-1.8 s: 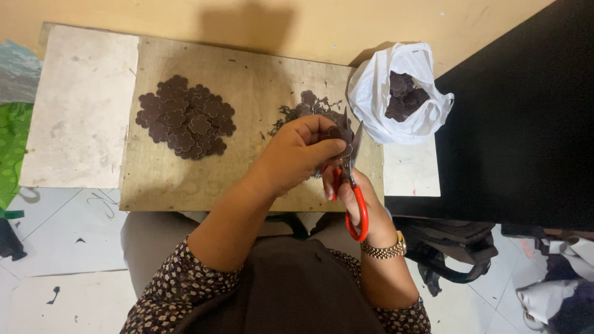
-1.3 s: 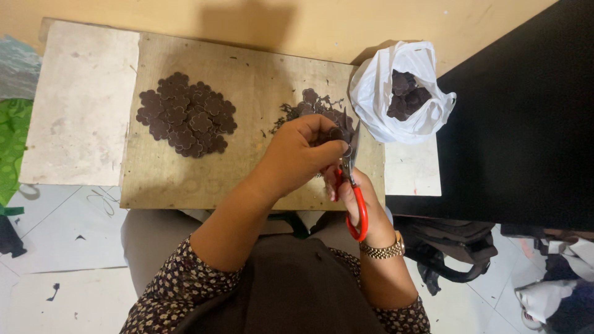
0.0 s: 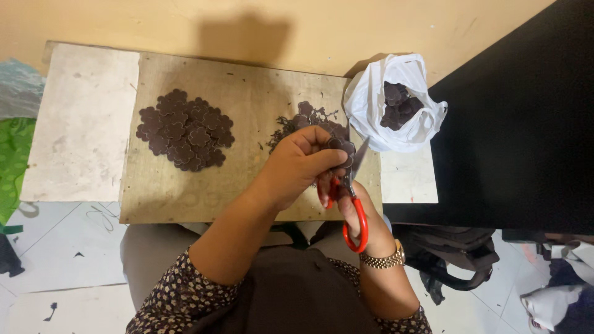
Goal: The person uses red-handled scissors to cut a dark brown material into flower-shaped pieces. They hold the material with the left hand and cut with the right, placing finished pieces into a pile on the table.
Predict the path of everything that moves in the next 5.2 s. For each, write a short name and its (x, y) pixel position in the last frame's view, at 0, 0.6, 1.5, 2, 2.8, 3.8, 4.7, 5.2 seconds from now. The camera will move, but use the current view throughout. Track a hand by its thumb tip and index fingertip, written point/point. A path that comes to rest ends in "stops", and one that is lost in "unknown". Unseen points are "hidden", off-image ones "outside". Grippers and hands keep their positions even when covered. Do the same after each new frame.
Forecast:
dark brown flower-shaped piece: (342, 153) (336, 156) (340, 153) (338, 151) (330, 149) (326, 148) (325, 150) (320, 143)
left hand: (339, 154)/(336, 153) (337, 159)/(330, 153) (343, 157)/(340, 157) (340, 150)/(339, 147) (334, 145)/(333, 148) (332, 148)/(331, 153) (333, 151)/(332, 152) (332, 145)/(330, 142)
right hand: (348, 200)/(324, 197) (343, 198)/(327, 200) (348, 192)/(329, 197) (343, 182)/(327, 189) (338, 183)/(333, 197) (344, 191)/(324, 192) stops

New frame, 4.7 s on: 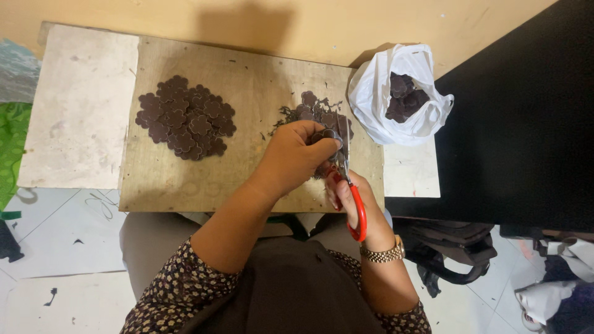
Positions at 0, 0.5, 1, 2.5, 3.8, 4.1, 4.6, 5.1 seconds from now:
dark brown flower-shaped piece: (328, 141) (323, 134) (333, 133) (334, 137) (332, 143) (331, 142) (328, 130) (330, 128)
left hand: (336, 142)/(335, 144) (336, 136)/(333, 133) (336, 138)/(334, 129) (337, 145)/(330, 137) (334, 154)/(325, 136) (332, 154)/(324, 138) (327, 137)/(327, 128) (326, 134)/(321, 127)
right hand: (344, 184)/(332, 195) (343, 184)/(330, 189) (337, 188)/(326, 189) (344, 187)/(335, 193) (347, 192)/(329, 196) (343, 189)/(332, 197) (326, 171)/(329, 175) (337, 185)/(332, 182)

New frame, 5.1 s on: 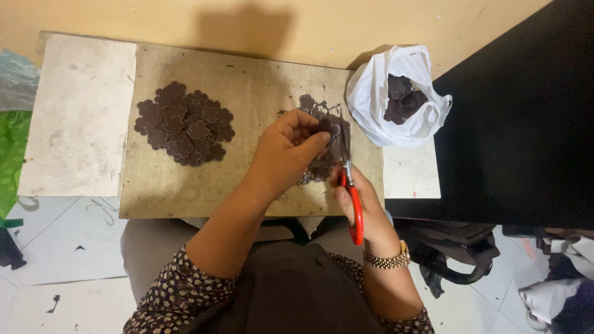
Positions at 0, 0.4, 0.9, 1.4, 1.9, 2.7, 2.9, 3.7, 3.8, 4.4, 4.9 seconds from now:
red-handled scissors: (347, 173) (342, 179) (345, 184) (354, 188) (355, 189) (351, 183) (350, 180) stops
dark brown flower-shaped piece: (329, 132) (331, 141) (333, 150) (343, 159) (342, 158) (340, 154) (340, 152) (336, 150) (336, 149) (336, 148) (330, 146)
left hand: (324, 137)/(319, 131) (331, 147)/(328, 141) (333, 156)/(331, 149) (344, 167)/(341, 165) (341, 165)/(342, 164) (340, 160)/(336, 161) (341, 157)/(335, 157) (335, 152)/(332, 153) (335, 151)/(332, 152) (333, 150)/(329, 151) (331, 146)/(331, 147)
right hand: (337, 189)/(332, 185) (348, 192)/(321, 188) (345, 198)/(324, 192) (348, 201)/(329, 190) (358, 210)/(329, 190) (344, 189)/(330, 187) (344, 186)/(327, 181) (342, 186)/(337, 197) (342, 186)/(337, 196) (340, 186)/(326, 176) (345, 189)/(332, 199)

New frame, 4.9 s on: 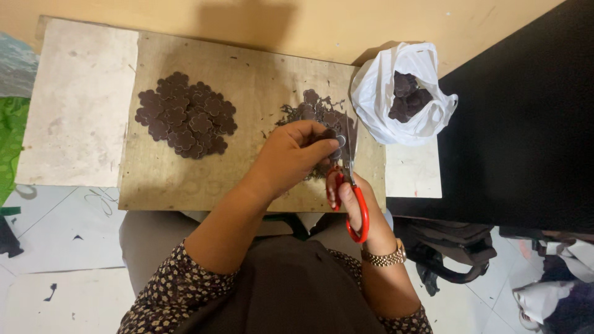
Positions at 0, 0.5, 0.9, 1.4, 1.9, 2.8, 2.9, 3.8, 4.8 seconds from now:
left hand: (335, 142)/(335, 144) (335, 148)/(335, 148) (335, 148)/(336, 148) (331, 148)/(333, 147) (327, 146)/(330, 145) (338, 146)/(333, 143) (339, 146)/(334, 141) (332, 144)/(326, 128) (332, 146)/(325, 132)

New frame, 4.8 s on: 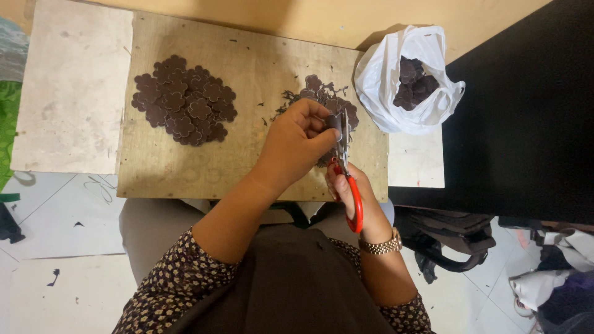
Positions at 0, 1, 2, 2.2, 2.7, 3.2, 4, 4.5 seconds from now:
dark brown flower-shaped piece: (334, 126) (345, 136) (352, 143) (350, 143) (347, 142) (343, 141) (337, 138) (329, 136)
left hand: (335, 134)/(328, 120) (344, 142)/(342, 145) (347, 147)/(345, 146) (350, 145)/(345, 143) (343, 141)/(342, 138) (341, 138)/(342, 136) (341, 136)/(338, 138) (336, 138)/(334, 136)
right hand: (340, 176)/(332, 186) (351, 184)/(329, 183) (354, 178)/(329, 164) (353, 175)/(329, 166) (348, 173)/(331, 174) (347, 175)/(341, 185) (345, 177)/(341, 189) (341, 178)/(341, 191)

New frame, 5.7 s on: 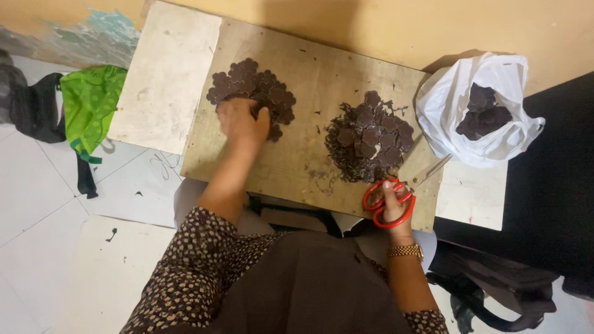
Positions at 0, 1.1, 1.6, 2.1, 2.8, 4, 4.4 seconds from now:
red-handled scissors: (408, 187) (407, 192) (409, 193) (413, 186) (486, 183) (482, 186) (434, 177)
dark brown flower-shaped piece: hidden hidden (363, 141) (391, 138) (416, 143) (407, 173) (431, 129)
left hand: (269, 104)/(254, 95) (361, 138)/(361, 118) (372, 143)/(372, 127) (383, 138)/(387, 119) (393, 145)/(395, 149) (409, 174)/(416, 161) (426, 130)/(425, 117)
right hand: (385, 178)/(377, 192) (385, 179)/(377, 194) (387, 177)/(378, 191) (390, 170)/(387, 170) (411, 161)/(447, 161) (425, 172)/(441, 177) (391, 184)/(400, 179)

